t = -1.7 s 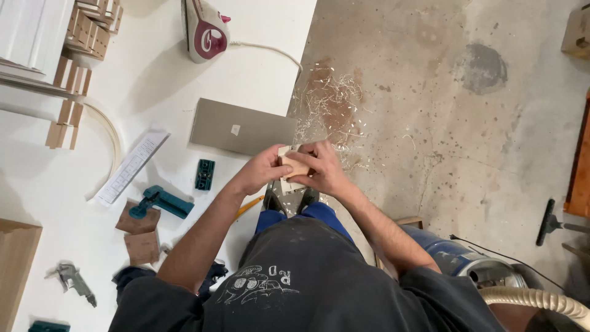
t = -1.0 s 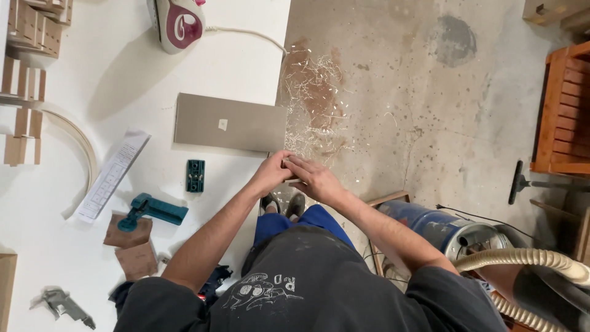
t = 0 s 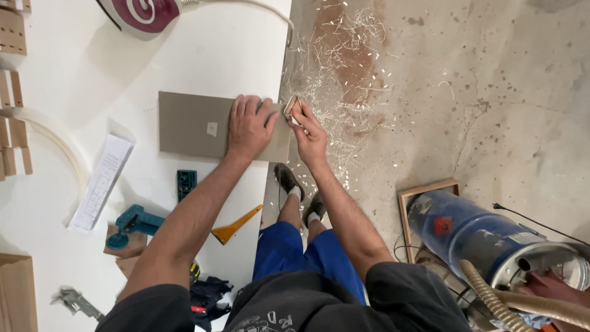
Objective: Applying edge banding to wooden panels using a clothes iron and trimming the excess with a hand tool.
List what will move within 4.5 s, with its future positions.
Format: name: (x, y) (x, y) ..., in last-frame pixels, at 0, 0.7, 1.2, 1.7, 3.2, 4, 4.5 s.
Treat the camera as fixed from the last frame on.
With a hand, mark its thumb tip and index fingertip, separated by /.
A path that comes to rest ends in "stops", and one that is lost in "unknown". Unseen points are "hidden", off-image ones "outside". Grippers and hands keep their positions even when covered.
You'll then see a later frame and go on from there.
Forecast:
wooden sanding block with sandpaper: (293, 110) (292, 104) (285, 159) (292, 103) (281, 158) (263, 204) (245, 189)
left hand: (278, 113)/(270, 100) (276, 109)/(269, 98) (276, 108)/(271, 99) (275, 107)/(272, 99) (267, 103)/(267, 93) (261, 104)/(265, 93) (260, 106)/(265, 96)
right hand: (290, 123)/(293, 112) (291, 116)/(291, 105) (284, 168)/(281, 161) (292, 115)/(290, 105) (282, 163)/(273, 157) (260, 207)/(254, 205) (299, 153)/(271, 144)

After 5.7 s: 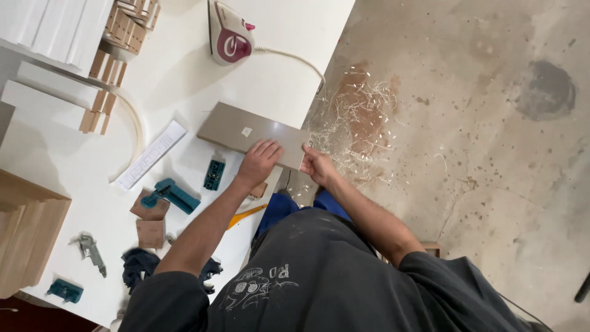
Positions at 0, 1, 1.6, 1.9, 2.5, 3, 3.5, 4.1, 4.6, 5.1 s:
grey laminated wooden panel: (254, 136) (265, 126) stops
wooden sanding block with sandpaper: (257, 190) (257, 190) (247, 184) (253, 190) (253, 190) (253, 190) (253, 190) (253, 190) (246, 184) (309, 173)
small teal edge trimmer: (214, 175) (214, 175) (212, 174) (221, 167) (313, 179) (304, 170) (318, 137) (304, 164) (200, 161) (201, 169)
left hand: (278, 158)/(282, 149) (295, 129)/(292, 114) (216, 174)/(203, 161) (221, 172)/(221, 171) (305, 138)/(300, 118) (305, 138)/(299, 117) (306, 138)/(301, 116) (298, 157)/(296, 136) (207, 165)/(205, 147) (241, 161)/(238, 138)
right hand: (303, 142)/(299, 152) (304, 144)/(307, 148) (248, 189)/(252, 184) (233, 174)/(238, 164) (315, 174)/(320, 163) (306, 164)/(311, 152) (313, 130)/(318, 126) (307, 162)/(311, 159) (246, 201)/(248, 180) (311, 175)/(309, 167)

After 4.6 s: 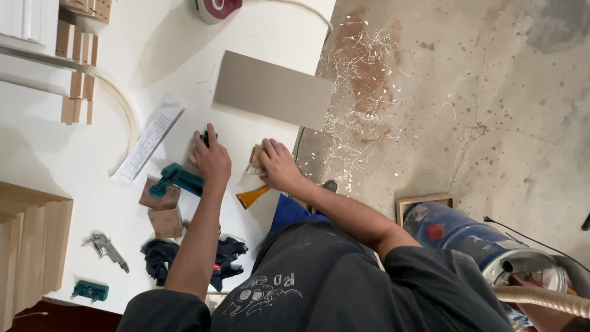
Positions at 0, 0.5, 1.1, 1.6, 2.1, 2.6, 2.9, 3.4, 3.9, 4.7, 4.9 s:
wooden sanding block with sandpaper: (259, 160) (328, 138) (325, 127) (332, 99) (322, 122) (329, 84) (327, 89) (318, 122) (276, 152) stops
yellow scraper: (253, 195) (253, 195) (253, 195) (253, 195) (253, 195) (253, 195) (253, 195) (253, 195) (259, 194) (309, 155) (313, 145)
left hand: (216, 144)/(210, 125) (251, 135)/(245, 108) (315, 85)/(309, 71) (317, 84)/(311, 71) (317, 83)/(310, 70) (316, 82)/(310, 71) stops
right hand: (262, 177)/(262, 155) (333, 139)/(329, 131) (323, 137)/(328, 126) (330, 110)/(332, 99) (324, 129)/(322, 120) (328, 95)/(330, 81) (324, 97)/(325, 87) (321, 125)/(318, 116) (255, 212)/(248, 188) (312, 143)/(312, 148) (316, 134)/(316, 138)

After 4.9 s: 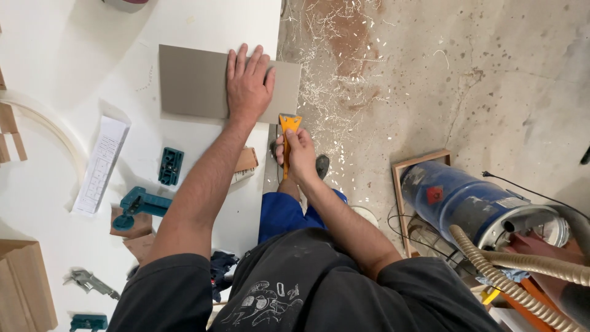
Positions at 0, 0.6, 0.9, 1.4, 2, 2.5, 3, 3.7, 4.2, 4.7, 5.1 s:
wooden sanding block with sandpaper: (244, 162) (244, 162) (244, 162) (239, 164) (232, 166) (298, 118) (300, 80) (293, 62) (287, 118) (288, 61) (246, 187)
yellow scraper: (289, 141) (329, 95) (348, 152) (244, 209) (237, 210) stops
left hand: (274, 68)/(268, 55) (273, 69)/(268, 50) (354, 138)/(352, 130) (327, 91)/(328, 79) (251, 69)/(250, 64) (257, 70)/(253, 55) (259, 69)/(255, 56) (260, 67)/(255, 52) (261, 66)/(255, 52) (257, 69)/(253, 56) (256, 69)/(252, 56)
right hand: (289, 130)/(290, 136) (332, 90)/(326, 83) (345, 147)/(341, 136) (244, 211)/(233, 200) (243, 171)/(233, 159) (297, 131)/(299, 120) (295, 96)/(294, 81) (295, 74)/(290, 62) (290, 126)/(282, 117) (294, 72)/(287, 59) (251, 190)/(244, 184)

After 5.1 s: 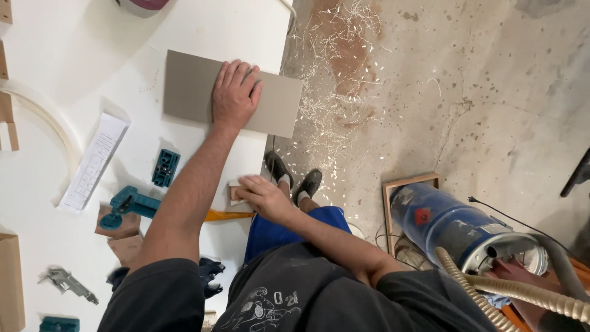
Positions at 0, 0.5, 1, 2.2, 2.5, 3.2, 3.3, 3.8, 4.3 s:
grey laminated wooden panel: (232, 94) (232, 94) (232, 94) (232, 94) (232, 94) (254, 80) (254, 71) (202, 86) (58, 37)
left hand: (260, 81)/(257, 68) (262, 82)/(258, 69) (262, 84)/(258, 70) (263, 83)/(259, 71) (265, 85)/(261, 72) (192, 76)/(173, 87) (204, 94)/(191, 106) (184, 158)/(151, 165) (62, 207)/(44, 203)
right hand: (244, 196)/(238, 191) (326, 65)/(314, 41) (292, 137)/(296, 124) (287, 130)/(291, 130) (301, 49)/(298, 47) (317, 70)/(311, 61) (303, 37)/(296, 29) (245, 26)/outside outside

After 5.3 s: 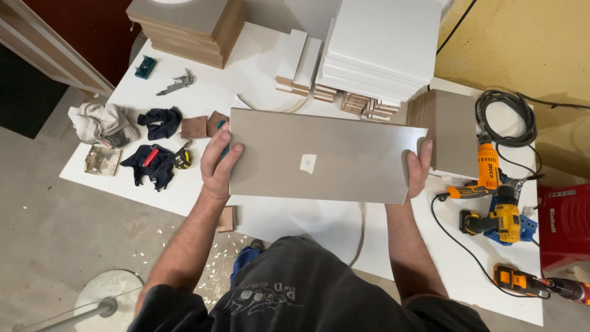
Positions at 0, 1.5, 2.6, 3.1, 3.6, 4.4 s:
grey laminated wooden panel: (323, 157) (284, 188) (278, 185) stops
short cream edge banding strip: hidden hidden hidden hidden (267, 111) (295, 216)
left hand: (237, 149)/(240, 145) (248, 194)/(241, 182) (234, 177)/(233, 175) (244, 142)/(242, 143) (275, 111)/(275, 113) (273, 219)/(273, 215)
right hand: (399, 167)/(413, 151) (320, 197)/(326, 185) (328, 179)/(326, 178) (336, 194)/(335, 195) (333, 214)/(330, 222) (320, 214)/(317, 211)

